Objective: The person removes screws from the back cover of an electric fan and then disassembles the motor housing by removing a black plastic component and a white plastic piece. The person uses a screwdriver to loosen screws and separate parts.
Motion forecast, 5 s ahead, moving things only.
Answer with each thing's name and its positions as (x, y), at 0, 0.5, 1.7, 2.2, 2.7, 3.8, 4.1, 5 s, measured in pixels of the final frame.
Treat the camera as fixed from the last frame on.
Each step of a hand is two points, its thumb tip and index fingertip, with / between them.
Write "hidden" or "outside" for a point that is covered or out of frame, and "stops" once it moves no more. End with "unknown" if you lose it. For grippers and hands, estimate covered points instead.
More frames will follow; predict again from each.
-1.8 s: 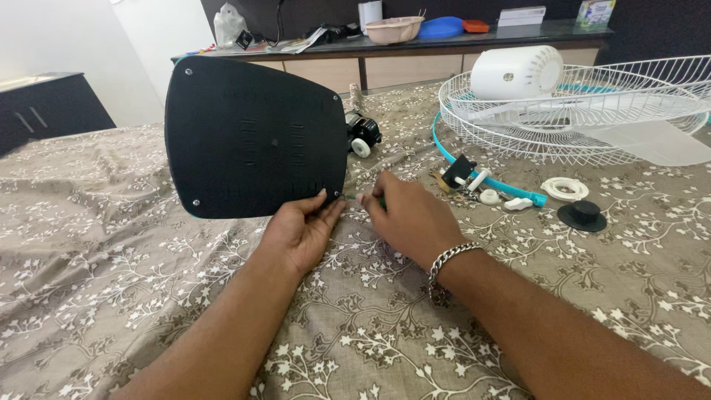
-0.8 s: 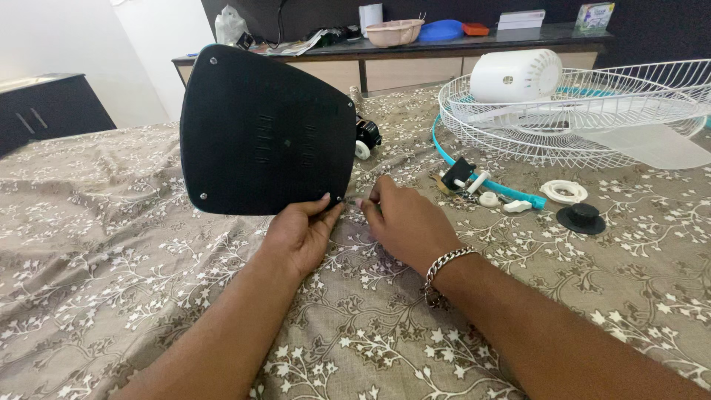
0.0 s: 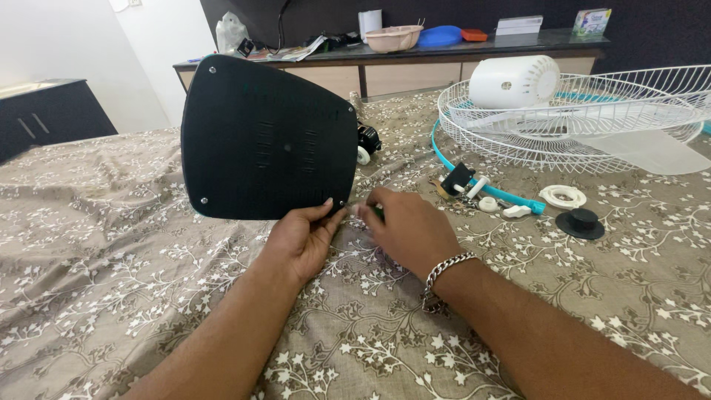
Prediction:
teal fan base with black bottom cover: (269, 140) (272, 138) (270, 138) (275, 136) (273, 135) (273, 125) (284, 127) (267, 124)
green screwdriver: (373, 210) (369, 209) (366, 212) (373, 214) (366, 209) (359, 207) (360, 211) (369, 206)
left hand: (326, 202)/(332, 204) (326, 202)/(333, 205) (325, 198)/(334, 199) (329, 198)/(336, 205) (327, 197)/(334, 200) (330, 193)/(330, 184) (336, 195)/(331, 182) (332, 190)/(335, 188)
right hand: (361, 210)/(373, 211) (362, 209)/(373, 216) (366, 213)/(374, 219) (364, 219)/(371, 212) (367, 217)/(368, 211) (365, 210)/(367, 213) (366, 208)/(360, 224) (361, 205)/(363, 217)

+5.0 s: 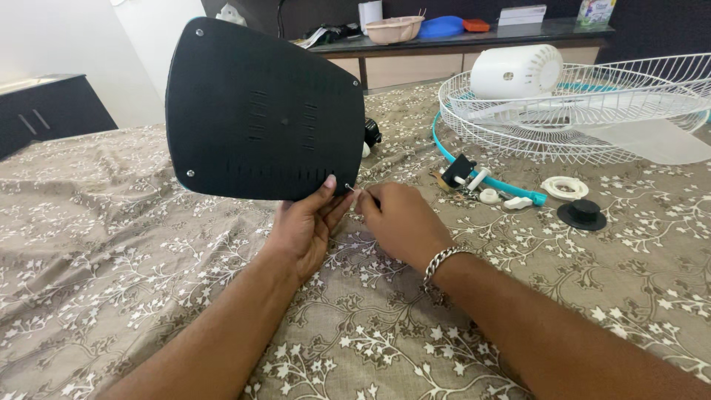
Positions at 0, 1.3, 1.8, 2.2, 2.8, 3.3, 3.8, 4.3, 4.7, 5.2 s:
teal fan base with black bottom cover: (264, 114) (279, 113) (266, 113) (284, 111) (280, 108) (261, 110) (235, 113) (290, 151) (311, 168) (250, 145)
green screwdriver: (369, 197) (370, 201) (361, 195) (373, 195) (364, 204) (371, 204) (368, 196) (394, 179) (415, 165) (396, 163)
left hand: (331, 181)/(335, 179) (337, 188)/(320, 180) (331, 179)/(323, 173) (337, 185)/(331, 180) (332, 188)/(320, 177) (313, 171)/(308, 168) (224, 165)/(216, 147) (279, 200)/(274, 153) (290, 213)/(299, 172) (241, 181)/(206, 148)
right hand: (361, 195)/(363, 208) (362, 206)/(374, 199) (364, 201)/(372, 203) (368, 199)/(368, 202) (365, 198)/(362, 211) (357, 203)/(364, 210) (362, 195)/(367, 207) (408, 150)/(391, 173) (389, 160)/(396, 185) (385, 160)/(380, 180)

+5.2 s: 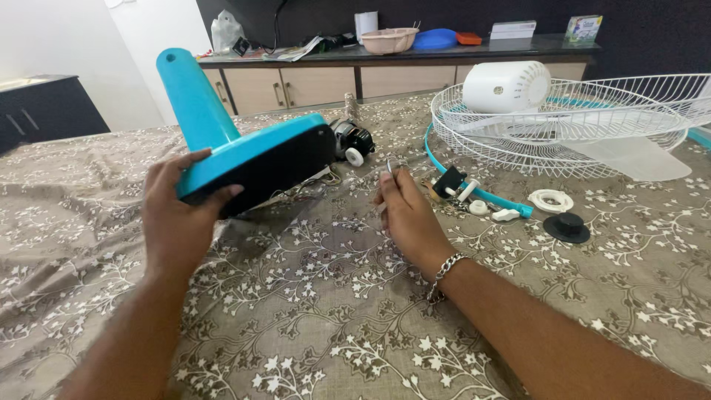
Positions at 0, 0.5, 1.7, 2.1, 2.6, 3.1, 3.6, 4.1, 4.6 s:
teal fan base with black bottom cover: (250, 156) (148, 188) (124, 183) stops
green screwdriver: (392, 176) (384, 190) (416, 195) hidden hidden hidden hidden (408, 178) (408, 178)
fan motor assembly: (352, 139) (352, 139) (352, 139) (352, 139) (352, 139) (352, 139) (337, 108) (349, 92) (353, 95)
left hand: (238, 191)/(205, 157) (103, 183)/(86, 143) (183, 127)/(181, 121) (295, 207)/(289, 191) (328, 173)/(323, 181) (300, 169)/(268, 152) (309, 145)/(270, 119) (308, 135)/(277, 105) (304, 136)/(280, 118)
right hand: (381, 173)/(376, 192) (380, 200)/(379, 172) (384, 227)/(410, 202) (379, 227)/(394, 212) (371, 227)/(383, 219) (363, 224)/(374, 219) (352, 221)/(365, 217) (352, 223)/(363, 213) (350, 225)/(362, 221)

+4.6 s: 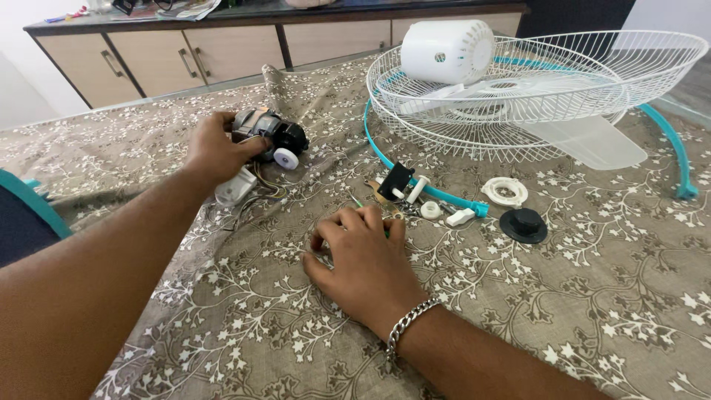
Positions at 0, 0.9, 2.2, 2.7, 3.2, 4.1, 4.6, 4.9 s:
fan motor assembly: (271, 134) (323, 196) (283, 238) (277, 245) (277, 253) (249, 257) (243, 263) (241, 268)
left hand: (266, 146)/(240, 125) (302, 197)/(292, 163) (317, 265)/(316, 197) (325, 264)/(316, 204) (325, 255)/(316, 196) (311, 257)/(291, 185) (303, 256)/(287, 189) (304, 255)/(287, 189)
right hand: (306, 261)/(323, 252) (326, 246)/(351, 195) (330, 263)/(345, 230) (338, 260)/(346, 234) (334, 257)/(345, 235) (411, 206)/(415, 199) (447, 206)/(430, 214) (453, 223)/(418, 223)

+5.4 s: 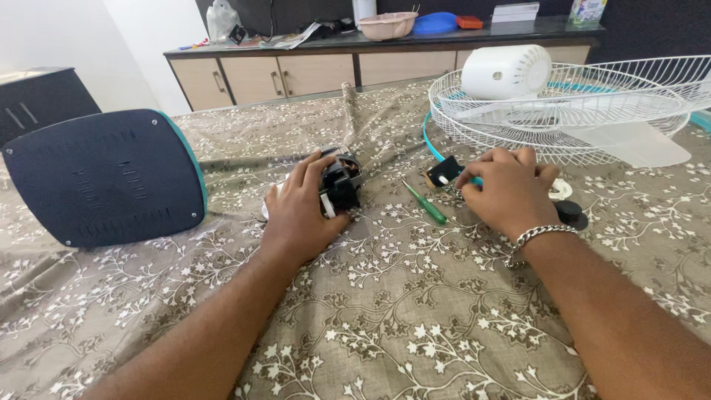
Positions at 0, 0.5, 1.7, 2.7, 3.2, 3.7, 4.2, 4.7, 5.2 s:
green screwdriver: (427, 204) (427, 204) (427, 204) (427, 204) (427, 204) (415, 205) (408, 207) stops
right hand: (470, 194)/(461, 195) (455, 210)/(463, 199) (451, 208)/(460, 203) (460, 198)/(461, 198) (442, 212)/(446, 204) (418, 223)/(436, 212) (435, 203)/(436, 192) (435, 211)/(442, 206) (442, 198)/(448, 195)

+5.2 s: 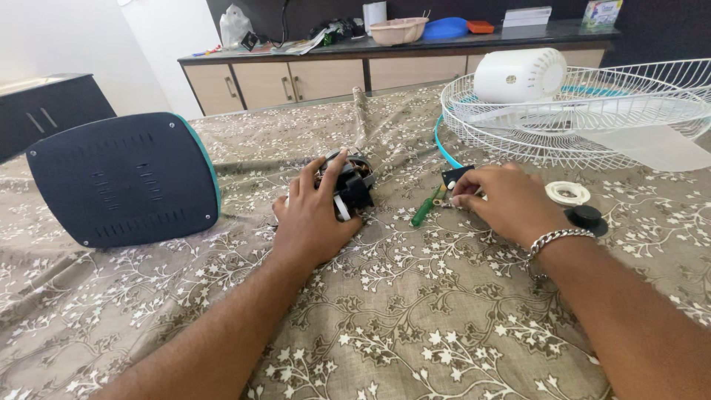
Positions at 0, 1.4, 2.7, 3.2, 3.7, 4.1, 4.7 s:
small metal screw: hidden hidden (407, 196) (405, 177) (350, 155) (342, 159) hidden
left hand: (357, 227)/(341, 154) (361, 212)/(321, 157) (346, 204)/(326, 171) (343, 207)/(326, 172) (341, 213)/(326, 173) stops
right hand: (454, 201)/(459, 198) (431, 175)/(450, 174) (413, 199)/(414, 193) (416, 178)/(408, 169) (362, 152)/(360, 147) (353, 152)/(342, 152) (347, 165)/(347, 164)

